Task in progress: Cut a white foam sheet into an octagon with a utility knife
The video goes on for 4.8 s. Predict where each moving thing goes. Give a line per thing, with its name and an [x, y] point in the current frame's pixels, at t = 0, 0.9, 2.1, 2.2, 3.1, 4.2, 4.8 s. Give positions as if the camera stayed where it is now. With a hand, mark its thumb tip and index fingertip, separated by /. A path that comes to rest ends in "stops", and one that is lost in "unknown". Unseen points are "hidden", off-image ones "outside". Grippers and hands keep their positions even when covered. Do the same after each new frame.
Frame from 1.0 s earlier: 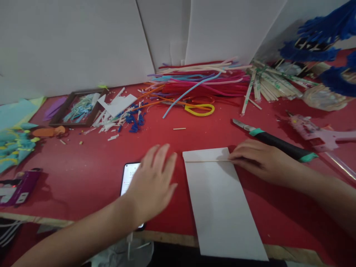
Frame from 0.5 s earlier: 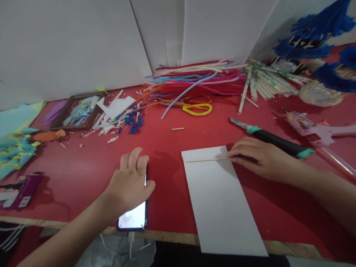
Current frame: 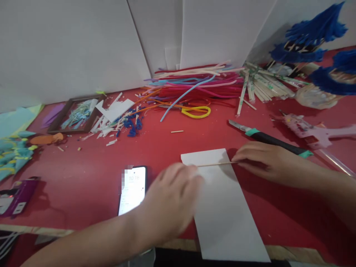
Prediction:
long wooden stick: [221, 164] [214, 169] stops
black and green utility knife: [269, 139] [269, 139] [269, 139] [269, 139] [269, 139] [271, 135] [260, 157]
left hand: [189, 195]/[198, 184] [231, 243]/[216, 188] [234, 234]/[210, 185] [233, 231]/[211, 185] [242, 239]/[211, 184] [236, 234]/[211, 185] [232, 235]/[212, 185]
right hand: [238, 162]/[232, 166] [238, 169]/[224, 173] [238, 167]/[222, 172] [238, 167]/[222, 172] [240, 164]/[225, 170] [259, 138]/[263, 133] [240, 160]/[245, 161]

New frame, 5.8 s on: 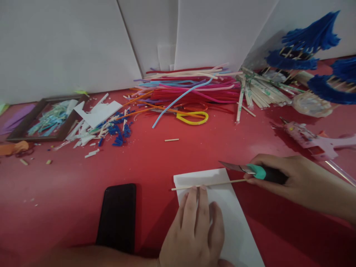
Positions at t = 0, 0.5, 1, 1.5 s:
black and green utility knife: [270, 174] [269, 160] [260, 166] [252, 171]
right hand: [246, 175]/[249, 178] [251, 165]/[247, 152] unknown

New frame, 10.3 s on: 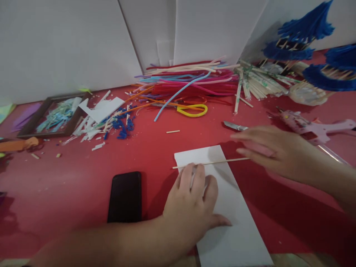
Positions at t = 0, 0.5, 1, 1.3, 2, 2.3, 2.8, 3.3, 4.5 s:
long wooden stick: [211, 163] [211, 173] stops
left hand: [229, 227]/[209, 179] [226, 210]/[220, 198] [216, 209]/[218, 197] [219, 210]/[213, 193] [220, 211]/[214, 193] [224, 213]/[214, 192] [225, 213]/[214, 192] [224, 210]/[216, 192] [222, 210]/[216, 193]
right hand: [241, 148]/[230, 141] [238, 167]/[232, 174] [242, 172]/[232, 178] [245, 176]/[231, 180] [254, 179]/[228, 180] [250, 177]/[230, 180] [251, 174]/[228, 178] [250, 174]/[229, 178] [248, 174]/[228, 179]

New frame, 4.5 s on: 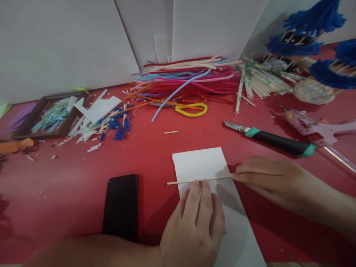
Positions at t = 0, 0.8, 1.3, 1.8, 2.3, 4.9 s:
black and green utility knife: [269, 139] [269, 139] [269, 139] [270, 140] [231, 171] [264, 166]
right hand: [249, 178]/[227, 183] [249, 178]/[229, 182] [246, 177]/[228, 182] [267, 147]/[252, 135] [240, 171]/[213, 170] [280, 157]/[257, 173]

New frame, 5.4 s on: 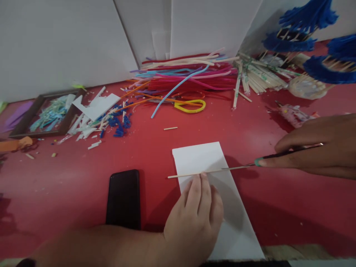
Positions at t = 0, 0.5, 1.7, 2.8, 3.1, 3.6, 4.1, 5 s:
white foam sheet: [214, 197] [214, 197] [216, 193] [206, 174] [209, 171] [212, 176] [212, 179] [219, 180]
long wooden stick: [209, 171] [209, 173] [223, 158] [246, 137] stops
black and green utility knife: [271, 144] [281, 131] [279, 140] stops
short wooden stick: [170, 128] [170, 128] [170, 128] [170, 133] [176, 136] [204, 154] [211, 156] [209, 166]
left hand: [214, 205]/[214, 191] [220, 205]/[212, 188] [191, 205]/[190, 153] [167, 133]/[168, 133] [169, 135]/[172, 138] [192, 152]/[194, 151] [212, 219]/[199, 174] [229, 212]/[212, 184]

